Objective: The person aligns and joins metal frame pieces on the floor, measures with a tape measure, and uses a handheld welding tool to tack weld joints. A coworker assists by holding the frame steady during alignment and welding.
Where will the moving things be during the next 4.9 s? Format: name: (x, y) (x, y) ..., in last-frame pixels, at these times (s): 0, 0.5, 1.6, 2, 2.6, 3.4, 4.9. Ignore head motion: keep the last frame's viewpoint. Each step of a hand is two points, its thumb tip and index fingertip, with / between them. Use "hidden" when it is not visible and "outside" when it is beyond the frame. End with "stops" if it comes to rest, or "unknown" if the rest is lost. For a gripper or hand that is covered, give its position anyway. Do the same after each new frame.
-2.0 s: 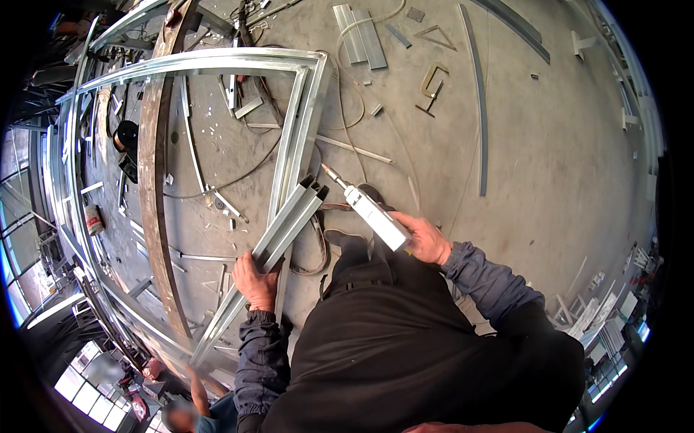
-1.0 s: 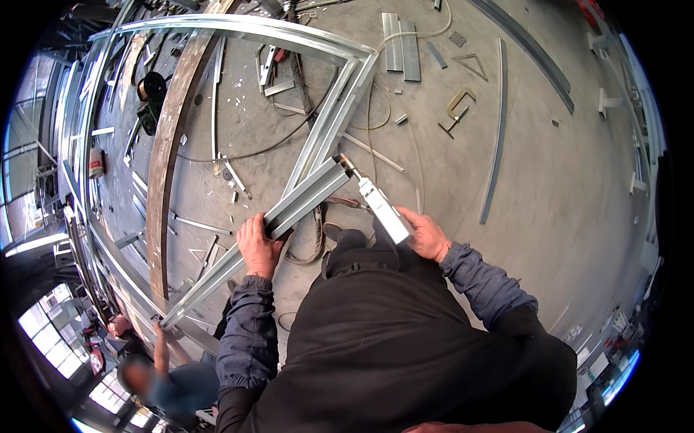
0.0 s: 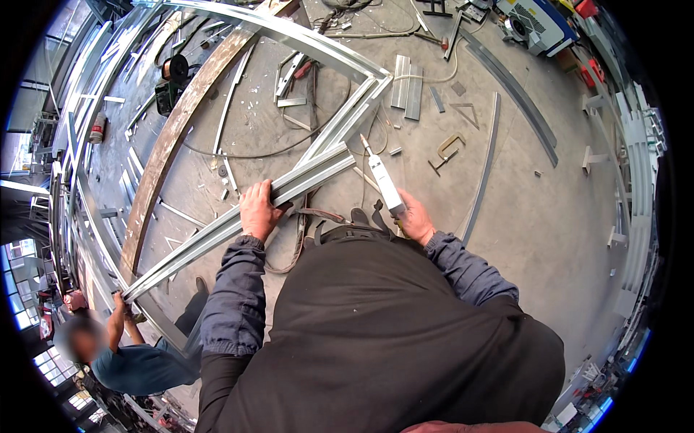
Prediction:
white handheld welding gun with olive hose sleeve: (386, 185) (383, 183) (385, 181) (385, 179) (384, 167) (276, 81) (315, 93)
long grooved metal profile bar: (232, 222) (229, 223) (227, 228) (225, 227) (227, 227) (227, 228) (215, 236)
left hand: (288, 205)/(269, 181) (287, 205)/(269, 178) (289, 205)/(271, 178) (290, 205)/(271, 179) (290, 205)/(271, 178) (294, 209)/(279, 183) (288, 226)/(281, 205)
right hand: (393, 205)/(391, 190) (389, 201)/(388, 186) (391, 200)/(389, 186) (392, 197)/(388, 185) (392, 187)/(388, 174) (281, 87)/(286, 89) (337, 107)/(320, 95)

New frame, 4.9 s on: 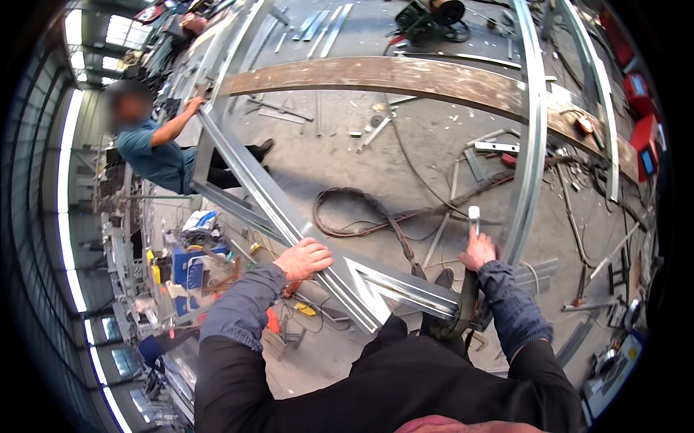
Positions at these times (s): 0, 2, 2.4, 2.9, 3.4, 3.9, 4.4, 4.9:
white handheld welding gun with olive hose sleeve: (474, 222) (482, 263) stops
red tape measure: (583, 126) (580, 128) (573, 169) (448, 338) (387, 326) (393, 325) (389, 320) (390, 330)
long grooved metal profile bar: (276, 211) (270, 224) (268, 221) (289, 212) (301, 204) stops
left hand: (315, 272)/(330, 261) (316, 270)/(327, 265) (317, 275)/(331, 264) (324, 268)/(337, 254) (325, 258)/(339, 241) stops
right hand: (463, 254)/(475, 227) (587, 135)/(585, 117) (585, 174)/(576, 162) (455, 339)/(459, 329) (390, 331)/(406, 324) (394, 326)/(407, 319) (394, 325)/(409, 320) (393, 332)/(408, 326)

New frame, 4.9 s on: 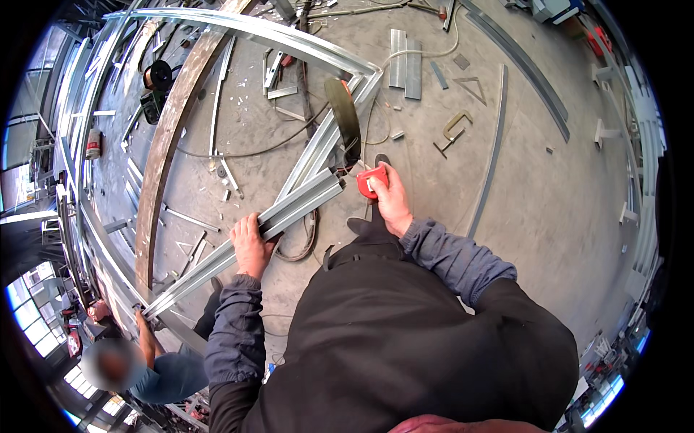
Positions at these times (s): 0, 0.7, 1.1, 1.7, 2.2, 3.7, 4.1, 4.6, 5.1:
red tape measure: (372, 182) (381, 193) (316, 222) (347, 186) (411, 189) (350, 224) (326, 226) (312, 235) (311, 236)
long grooved metal profile bar: (230, 251) (231, 248) (211, 258) stops
left hand: (277, 235)/(256, 212) (285, 231)/(259, 207) (310, 226)/(308, 215) (213, 283)/(210, 285) (157, 307)/(158, 298) (174, 295)/(179, 291) (180, 287)/(185, 285) (178, 292)/(181, 289) (185, 290)/(186, 286)
right hand: (372, 178)/(376, 164) (384, 188)/(363, 171) (317, 241)/(283, 200) (374, 181)/(351, 161) (428, 151)/(423, 149) (342, 229)/(340, 221) (316, 239)/(317, 231) (295, 254)/(302, 249) (294, 256)/(304, 250)

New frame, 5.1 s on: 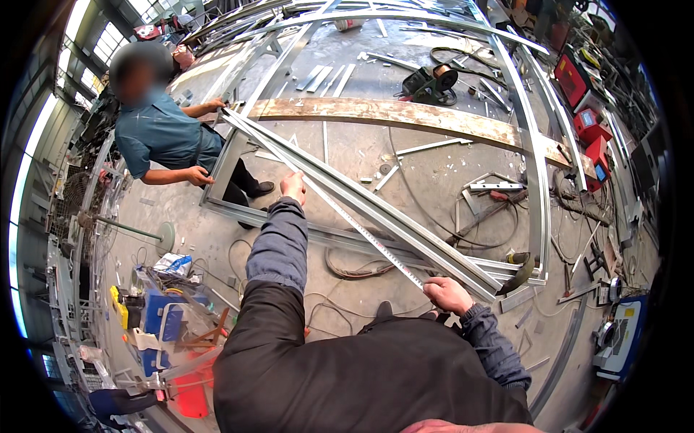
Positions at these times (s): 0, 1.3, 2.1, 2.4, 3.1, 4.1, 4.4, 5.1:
red tape measure: (434, 291) (499, 317) (501, 312) stops
long grooved metal profile bar: (345, 191) (394, 225) stops
left hand: (299, 169)/(302, 170) (438, 284)/(474, 258) (443, 272)/(466, 259) (447, 272)/(467, 261) stops
right hand: (426, 287)/(425, 292) (497, 319)/(495, 309) (498, 314)/(498, 304) stops

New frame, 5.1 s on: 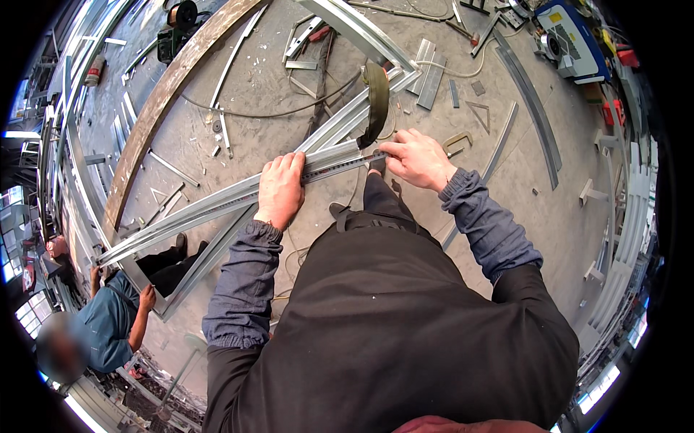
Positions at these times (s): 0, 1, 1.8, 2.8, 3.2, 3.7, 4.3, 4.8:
red tape measure: (393, 153) (388, 135) (386, 120) (392, 125) stops
long grooved metal profile bar: (229, 200) (225, 200) (224, 203) (197, 215) stops
left hand: (296, 180)/(301, 154) (305, 193)/(299, 141) (324, 195)/(326, 170) (329, 185)/(329, 165) (326, 187)/(326, 167) (329, 188)/(329, 168) (331, 188)/(332, 169) (331, 189)/(336, 169)
right hand: (390, 161)/(383, 149) (386, 144)/(378, 135) (384, 123)/(378, 119) (389, 128)/(384, 126) stops

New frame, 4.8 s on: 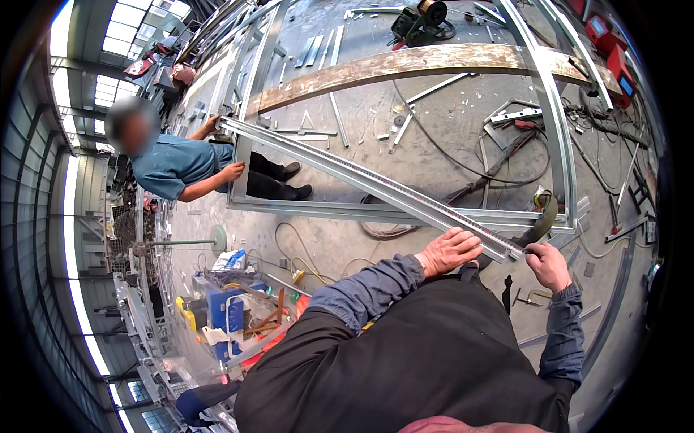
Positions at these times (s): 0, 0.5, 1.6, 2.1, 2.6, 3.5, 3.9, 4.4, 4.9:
red tape measure: (534, 254) (533, 256) (530, 255) (528, 257) (530, 259) (530, 260) (530, 260) (525, 265) (516, 275)
long grooved metal profile bar: (360, 179) (359, 179) (360, 179) (361, 181) (365, 181) (364, 182) (363, 183) (396, 196) (403, 198)
left hand: (466, 257)/(482, 248) (466, 242)/(488, 232) (463, 227)/(487, 212) (462, 228)/(486, 212) (461, 227)/(485, 212) (459, 228)/(484, 211) (458, 229)/(476, 215) (452, 237)/(469, 222) (448, 238)/(470, 219)
right hand: (530, 257)/(528, 250) (530, 257)/(527, 252) (527, 257)/(525, 252) (526, 259)/(523, 253) (528, 260)/(525, 255) (528, 262)/(524, 256) (527, 261)/(524, 255) (521, 268)/(519, 259) (508, 274)/(512, 270)

